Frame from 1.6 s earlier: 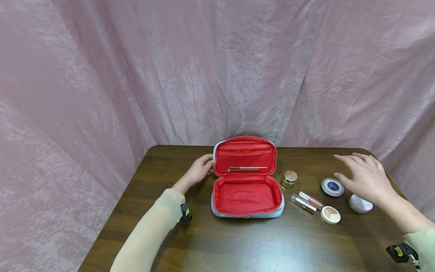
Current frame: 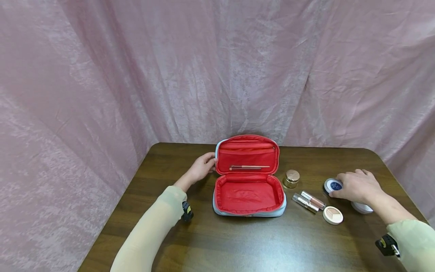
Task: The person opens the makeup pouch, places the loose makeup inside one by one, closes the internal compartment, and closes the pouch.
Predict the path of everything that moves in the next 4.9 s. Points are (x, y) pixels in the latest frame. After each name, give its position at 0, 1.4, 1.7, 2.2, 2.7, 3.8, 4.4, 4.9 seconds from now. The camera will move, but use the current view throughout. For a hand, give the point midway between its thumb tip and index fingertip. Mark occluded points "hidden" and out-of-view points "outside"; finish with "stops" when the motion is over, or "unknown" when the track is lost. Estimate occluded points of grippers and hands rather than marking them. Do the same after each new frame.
round compact with blue label: (334, 187) (316, 162) (300, 158) (274, 164) (263, 174) (257, 187) (260, 189) (261, 189)
right hand: (331, 188) (310, 162) (294, 158) (270, 163) (259, 175) (253, 186) (256, 188) (256, 189)

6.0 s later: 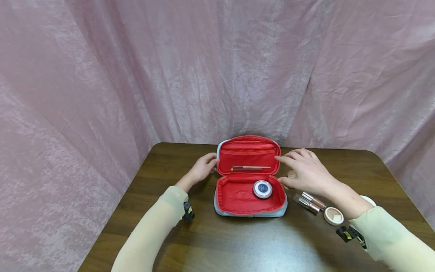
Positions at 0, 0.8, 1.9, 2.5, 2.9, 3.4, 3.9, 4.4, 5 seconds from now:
white round jar: (367, 202) (367, 202) (367, 202) (367, 202) (365, 204) (365, 204) (365, 204) (360, 191) (329, 175)
right hand: (274, 169) (316, 169) (358, 189) (356, 198) (356, 200) (356, 201) (356, 201) (352, 189) (323, 173)

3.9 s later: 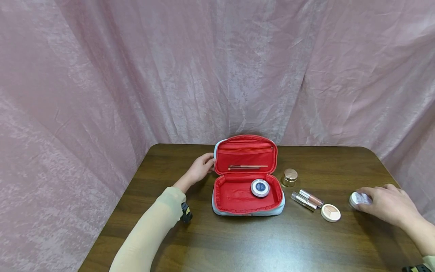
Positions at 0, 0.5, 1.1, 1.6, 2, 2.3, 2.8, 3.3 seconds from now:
white round jar: (360, 200) (355, 188) (323, 172) (288, 168) (270, 168) (259, 173) (244, 185) (242, 188)
right hand: (352, 198) (348, 186) (319, 171) (283, 167) (265, 168) (254, 173) (240, 184) (239, 187)

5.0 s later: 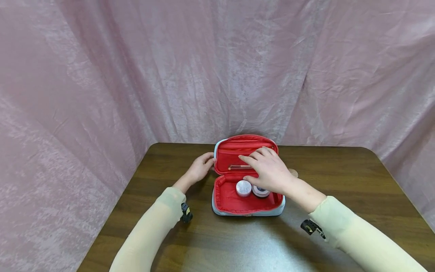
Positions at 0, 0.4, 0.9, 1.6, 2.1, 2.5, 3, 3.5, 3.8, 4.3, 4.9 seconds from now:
gold cosmetic jar: (292, 175) (292, 175) (292, 175) (292, 175) (290, 177) (290, 177) (290, 177) (294, 174) (298, 168) (303, 161) (280, 174)
right hand: (240, 167) (257, 156) (284, 154) (288, 166) (285, 175) (285, 176) (287, 178) (289, 175) (294, 168) (297, 161) (275, 176)

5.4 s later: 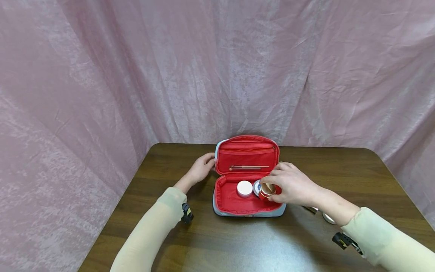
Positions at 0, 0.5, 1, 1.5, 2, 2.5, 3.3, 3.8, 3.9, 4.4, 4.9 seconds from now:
gold cosmetic jar: (268, 191) (267, 198) (267, 201) stops
right hand: (264, 192) (266, 199) (265, 201) (263, 198) (263, 183) (277, 174) (316, 173) (334, 186) (333, 191) (326, 212) (325, 214)

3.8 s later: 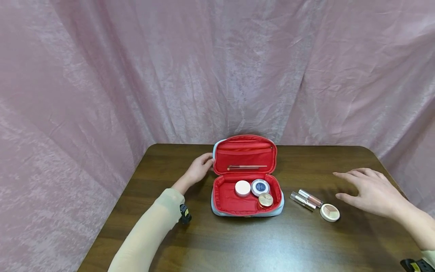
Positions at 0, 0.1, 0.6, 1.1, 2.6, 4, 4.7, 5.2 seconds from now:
round three-shade makeup palette: (330, 212) (330, 212) (330, 212) (331, 212) (313, 178) (247, 192) (244, 203) (245, 204)
right hand: (331, 185) (330, 189) (324, 210) (323, 212) (307, 179) (245, 192) (242, 201) (243, 201)

